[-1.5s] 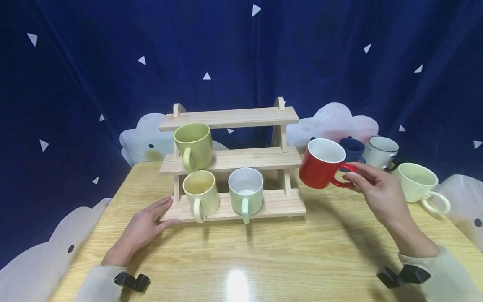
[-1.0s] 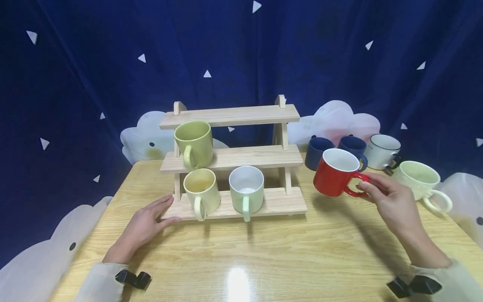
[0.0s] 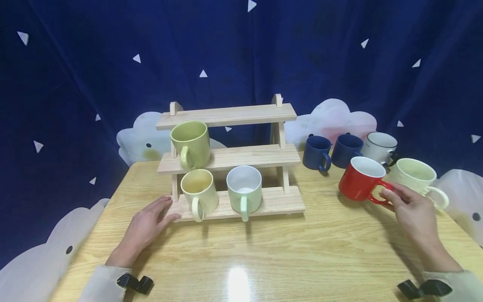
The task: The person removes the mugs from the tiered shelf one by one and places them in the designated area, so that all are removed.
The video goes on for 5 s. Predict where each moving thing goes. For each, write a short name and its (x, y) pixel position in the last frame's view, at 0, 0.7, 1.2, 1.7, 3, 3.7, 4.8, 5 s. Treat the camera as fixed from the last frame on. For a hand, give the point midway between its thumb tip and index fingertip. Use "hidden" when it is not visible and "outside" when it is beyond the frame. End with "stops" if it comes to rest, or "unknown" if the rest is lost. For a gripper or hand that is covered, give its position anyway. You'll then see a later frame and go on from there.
red mug with white interior: (361, 179) (373, 182) (376, 183) stops
right hand: (386, 188) (395, 189) (396, 190) (394, 188) (395, 188) (396, 189) (400, 185) (397, 181)

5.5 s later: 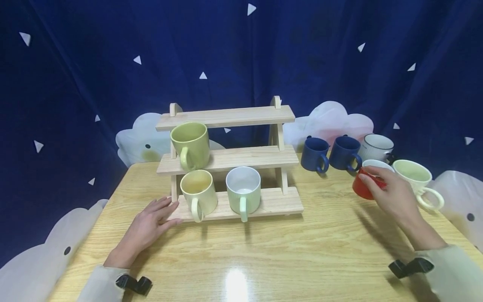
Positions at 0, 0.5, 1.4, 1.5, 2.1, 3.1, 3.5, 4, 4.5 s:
right hand: (364, 173) (322, 163) (265, 157) (259, 156) (221, 158) (187, 159) (191, 158) (209, 154) (212, 150)

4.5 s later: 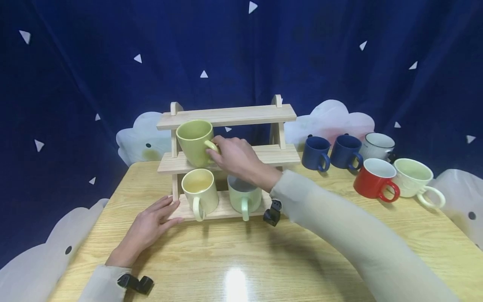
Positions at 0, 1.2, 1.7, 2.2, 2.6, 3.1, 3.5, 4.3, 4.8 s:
olive green mug: (195, 142) (206, 145) (216, 144) (227, 143) (238, 141) (256, 136) (277, 136) (321, 137) (343, 144)
right hand: (213, 149) (229, 145) (237, 143) (249, 142) (260, 140) (279, 137) (301, 137) (345, 144) (366, 154)

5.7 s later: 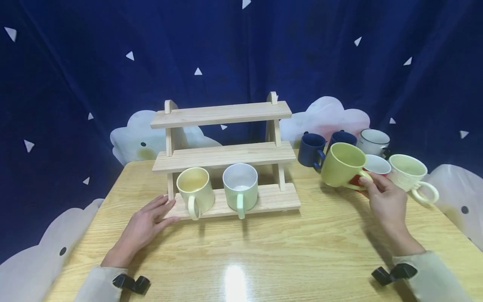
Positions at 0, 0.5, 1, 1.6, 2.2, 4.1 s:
olive green mug: (343, 164) (341, 171) (340, 174) stops
right hand: (363, 175) (362, 180) (359, 182) (356, 183) (354, 183) (328, 189)

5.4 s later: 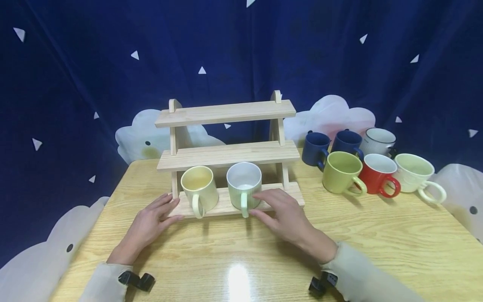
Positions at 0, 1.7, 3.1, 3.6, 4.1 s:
mint green mug with white interior: (244, 185) (252, 184) (255, 186) (256, 188) (277, 184)
right hand: (253, 205) (270, 204) (272, 194) (276, 194) (298, 191)

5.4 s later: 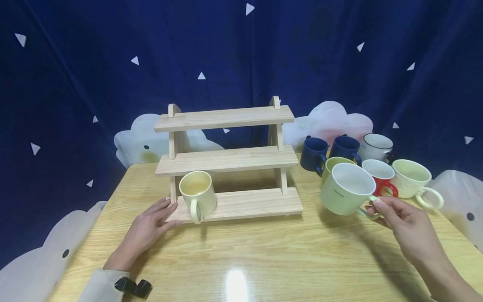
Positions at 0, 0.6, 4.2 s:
mint green mug with white interior: (347, 190) (382, 197) hidden
right hand: (372, 204) (413, 213) unknown

